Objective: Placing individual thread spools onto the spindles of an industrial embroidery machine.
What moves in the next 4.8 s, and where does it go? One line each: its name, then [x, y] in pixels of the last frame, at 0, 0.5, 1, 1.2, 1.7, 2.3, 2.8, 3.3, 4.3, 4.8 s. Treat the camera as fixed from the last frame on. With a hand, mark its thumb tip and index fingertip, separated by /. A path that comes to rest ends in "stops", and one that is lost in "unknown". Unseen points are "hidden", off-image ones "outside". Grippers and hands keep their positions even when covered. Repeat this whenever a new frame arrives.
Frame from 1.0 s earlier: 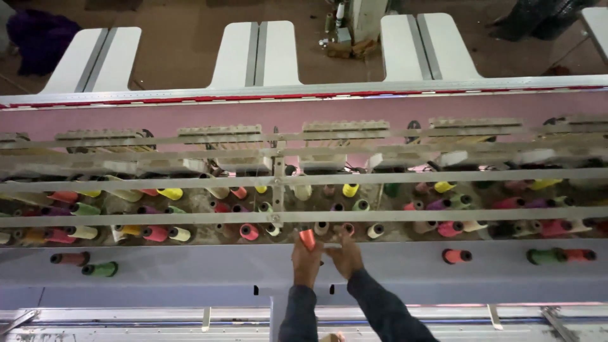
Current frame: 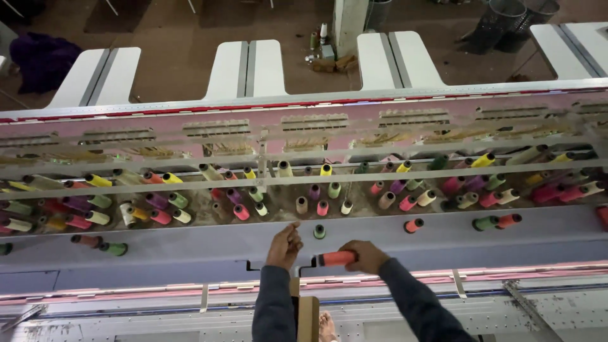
orange thread spool: [337, 258] [372, 219] [278, 218] [291, 226] [301, 224] [335, 263] [352, 239] [369, 230] [325, 313] [318, 277]
left hand: [291, 225]/[299, 224] [286, 233]/[296, 235] [285, 224]/[288, 229] [285, 215]/[287, 220] [284, 207]/[291, 212] [269, 219]/[276, 220] [264, 220]/[270, 221] [241, 224]/[244, 224] [308, 286]/[312, 296] [302, 273]/[302, 279]
right hand: [345, 268]/[341, 252] [376, 221]/[380, 217] [283, 215]/[275, 199] [287, 208]/[284, 190] [292, 231]/[292, 209] [322, 268]/[322, 261] [343, 248]/[345, 245] [359, 236]/[365, 228] [319, 320]/[321, 310] [308, 270]/[310, 269]

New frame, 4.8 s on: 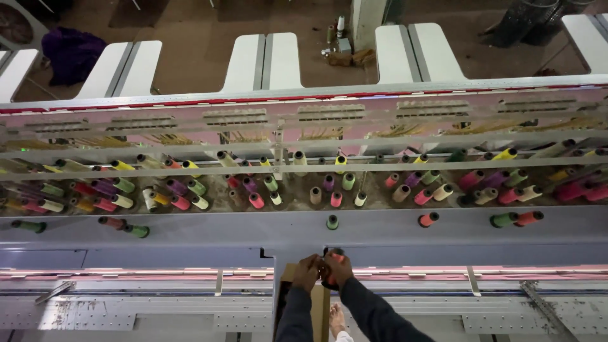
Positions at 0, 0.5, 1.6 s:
orange thread spool: [333, 266] [339, 245] [351, 223]
left hand: [318, 261]/[318, 267] [306, 250]/[296, 237] [311, 263]/[306, 251]
right hand: [324, 258]/[326, 258] [331, 237]/[337, 244] [354, 247]/[365, 232]

